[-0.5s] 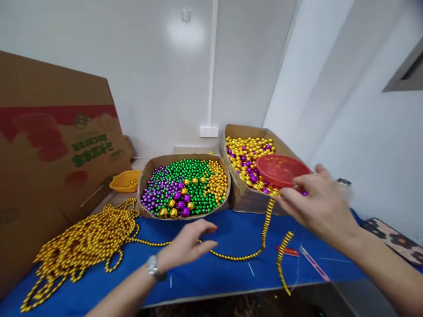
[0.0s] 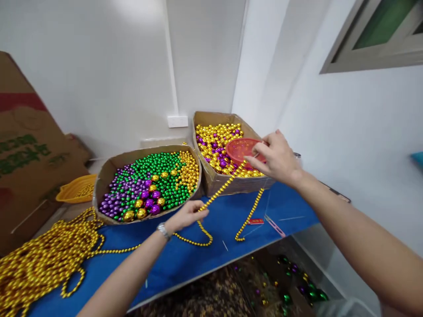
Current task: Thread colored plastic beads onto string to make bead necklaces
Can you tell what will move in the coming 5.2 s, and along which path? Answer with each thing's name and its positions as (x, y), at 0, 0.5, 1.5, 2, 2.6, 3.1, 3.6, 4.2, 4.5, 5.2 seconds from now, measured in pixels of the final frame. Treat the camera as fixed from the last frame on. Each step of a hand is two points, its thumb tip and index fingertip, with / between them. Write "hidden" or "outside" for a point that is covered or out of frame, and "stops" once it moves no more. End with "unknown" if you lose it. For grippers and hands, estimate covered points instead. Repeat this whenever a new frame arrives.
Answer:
long gold bead strand: (46, 262) (63, 254) (46, 254) (36, 256) (69, 245) (86, 238) (45, 260) (38, 262) (51, 257) (51, 257)
short gold bead strand: (251, 214) (241, 211) (230, 214) (229, 213) (236, 213) stops
pink thread snips: (275, 226) (275, 226) (275, 226) (275, 226) (275, 226) (275, 224) (212, 229) (219, 221) (221, 225) (214, 234)
left hand: (209, 213)/(206, 218) (55, 227)/(69, 213) (172, 228)/(170, 233) (135, 206)/(135, 211) (160, 242)/(160, 245) (162, 242)/(162, 244) (158, 240)/(159, 244) (157, 240)/(158, 241) (163, 238)/(161, 236) (196, 230)/(199, 226)
right hand: (247, 156)/(254, 155) (193, 205)/(197, 206) (193, 225)/(196, 227) (185, 213)/(186, 218) (225, 217)/(225, 211) (273, 227)/(275, 223) (212, 230)/(210, 224) (217, 222)/(219, 219) (220, 226)/(220, 221) (215, 236)/(214, 232)

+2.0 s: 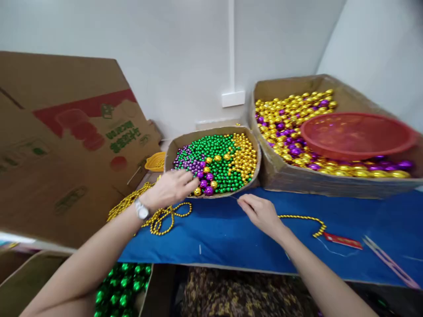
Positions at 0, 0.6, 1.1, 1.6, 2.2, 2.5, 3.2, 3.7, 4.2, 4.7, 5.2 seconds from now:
long gold bead strand: (135, 207) (152, 202) (162, 199) (141, 209) (138, 207) (145, 206) stops
pink thread snips: (390, 262) (390, 262) (393, 256) (271, 225) (279, 219) (283, 224) (272, 232) (273, 233) (288, 229) (334, 244) (302, 242)
left hand: (194, 185)/(194, 188) (212, 218)/(212, 220) (214, 219)/(214, 221) (211, 217)/(212, 220) (209, 215)/(210, 216) (215, 215)/(213, 213) (248, 219)/(253, 216) (249, 222)/(253, 223) (267, 241)/(274, 244) (282, 249)/(286, 254) (277, 244)/(281, 249)
right hand: (240, 201)/(240, 206) (290, 216)/(290, 210) (386, 258)/(391, 253) (270, 227)/(268, 219) (277, 220)/(279, 216) (282, 225)/(281, 219) (273, 234)/(272, 229) (275, 236)/(274, 230) (290, 230)/(288, 226) (335, 247)/(328, 236) (301, 246)/(298, 238)

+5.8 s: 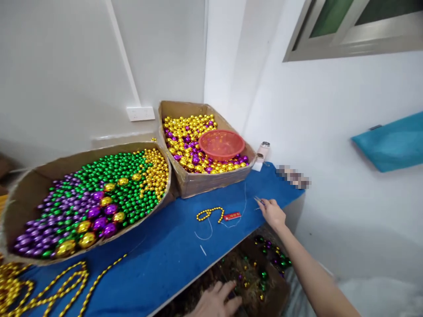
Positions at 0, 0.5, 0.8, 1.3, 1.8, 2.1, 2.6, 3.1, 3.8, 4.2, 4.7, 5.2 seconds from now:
short gold bead strand: (211, 211) (211, 211) (211, 211) (211, 211) (211, 211) (205, 213) (206, 213) (206, 213) (206, 213) (212, 212) (203, 181) (210, 198)
pink thread snips: (260, 203) (250, 217) stops
red needle packet: (232, 217) (232, 217) (232, 217) (232, 217) (232, 217) (232, 217) (232, 217) (232, 217) (232, 217) (232, 217) (226, 210) (223, 213)
long beading needle: hidden hidden hidden (180, 246) (175, 254) (175, 258) (178, 257) (178, 255) (180, 254) (185, 239) (158, 184) (132, 222)
left hand: (234, 314)/(240, 297) (228, 307)/(229, 301) (230, 307)/(230, 302) (184, 248)/(187, 249) (178, 256)/(181, 257) (177, 259)/(181, 258) (177, 260)/(182, 259) (178, 260)/(182, 260) (179, 264)/(186, 260) (181, 246)/(183, 252) (163, 147)/(161, 150) (140, 185)/(142, 188)
right hand: (259, 204)/(262, 200) (258, 210)/(260, 204) (259, 208)/(259, 202) (190, 254)/(190, 257) (196, 238)/(194, 242) (181, 256)/(180, 261) (182, 255)/(182, 261) (183, 255)/(182, 263) (182, 254)/(179, 257) (194, 221)/(193, 226) (233, 178)/(233, 182) (223, 207)/(224, 203)

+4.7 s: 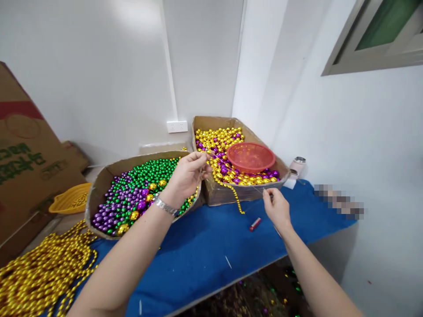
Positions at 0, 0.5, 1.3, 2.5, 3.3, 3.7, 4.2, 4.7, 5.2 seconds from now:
short gold bead strand: (233, 190) (237, 208) stops
red needle packet: (255, 224) (250, 227) (248, 235) stops
long beading needle: (197, 187) (177, 216) (197, 279) (190, 232) (193, 241) (189, 233) (189, 231) (188, 233) (189, 239)
green bead: hidden hidden hidden (172, 218) (180, 232) (200, 243) (200, 241) (199, 242) (197, 245)
large gold bead: hidden hidden hidden hidden hidden (159, 214) (167, 214) (167, 222) (175, 231)
left hand: (210, 156)/(208, 158) (188, 185)/(188, 187) (200, 240)/(204, 243) (170, 213)/(175, 213) (178, 230)/(179, 220) (160, 216)/(162, 208) (163, 208)/(169, 204) (163, 217)/(169, 210) (175, 231)/(176, 220)
right hand: (265, 190)/(264, 194) (250, 220)/(252, 216) (207, 255)/(196, 257) (207, 247)/(198, 245) (207, 251)/(200, 248) (207, 250)/(201, 246) (208, 247)/(200, 243) (208, 249)/(201, 245) (204, 249)/(197, 248)

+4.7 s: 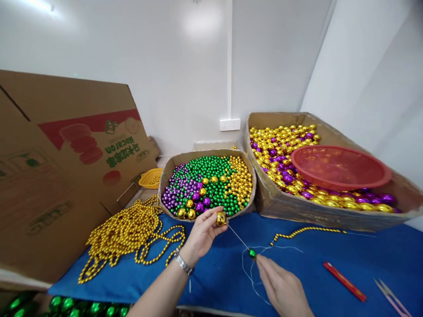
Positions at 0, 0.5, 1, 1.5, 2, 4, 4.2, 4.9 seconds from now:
long beading needle: (239, 237) (240, 244) (239, 249) (238, 249) (239, 251) (223, 238) (221, 237) (221, 229)
green bead: (252, 253) (249, 254) (249, 258) (247, 258) (248, 261) (241, 255) (238, 255) (239, 252)
large gold bead: (221, 218) (228, 231) (227, 234) (226, 237) (227, 238) (233, 247) (230, 246) (230, 240)
left hand: (217, 213)/(223, 207) (229, 232)/(229, 220) (229, 234)/(228, 227) (228, 234)/(228, 227) (231, 246)/(230, 228) (190, 183)/(193, 181) (192, 187)/(194, 186) (210, 213)/(214, 210)
right hand: (264, 265)/(253, 255) (259, 263)/(248, 257) (258, 268)/(247, 260) (256, 267)/(246, 258) (256, 271)/(247, 261) (249, 265)/(241, 258) (246, 263)/(237, 256) (246, 261)/(239, 252)

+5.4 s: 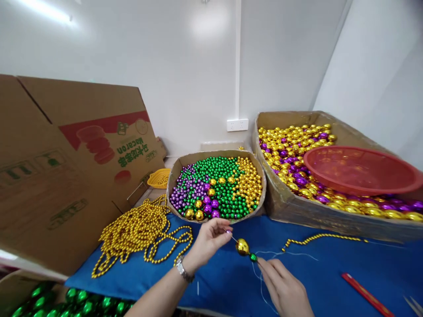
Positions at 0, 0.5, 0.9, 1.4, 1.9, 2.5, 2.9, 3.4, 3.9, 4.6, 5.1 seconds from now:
long beading needle: (235, 240) (233, 239) (235, 234) (234, 234) (237, 234) (254, 238) (254, 239) (274, 230) (252, 242) (248, 241) (245, 243)
green bead: (253, 257) (254, 266) (257, 263) (256, 265) (257, 257) (271, 261) (269, 259) (288, 255) (269, 266) (263, 264) (262, 267)
large gold bead: (243, 247) (246, 256) (248, 252) (247, 253) (247, 246) hidden hidden hidden hidden hidden hidden
small purple bead: (229, 232) (238, 246) (240, 242) (240, 242) (239, 236) hidden hidden hidden hidden hidden hidden
large gold bead: (199, 215) (199, 215) (206, 214) (215, 214) hidden hidden hidden hidden hidden hidden hidden
large purple bead: hidden hidden hidden (226, 215) (226, 215) (226, 215) (226, 214) (225, 213) (225, 214) (242, 212) (242, 212)
large gold bead: hidden hidden hidden hidden hidden hidden hidden hidden hidden (218, 204) (223, 222)
left hand: (232, 233)/(231, 224) (225, 226)/(227, 222) (209, 214)/(207, 208) (212, 210)/(217, 206) (241, 241)/(243, 215) (222, 209)/(224, 206) (226, 214)/(234, 218) (227, 218)/(232, 205) (228, 215)/(228, 203) (221, 209)/(222, 196) (220, 222)/(226, 213)
right hand: (264, 268)/(255, 259) (262, 273)/(257, 251) (266, 269)/(261, 248) (264, 270)/(259, 250) (266, 264)/(260, 245) (278, 271)/(268, 254) (276, 269)/(266, 255) (294, 266)/(286, 250) (274, 273)/(265, 257) (270, 273)/(262, 257) (269, 276)/(260, 259)

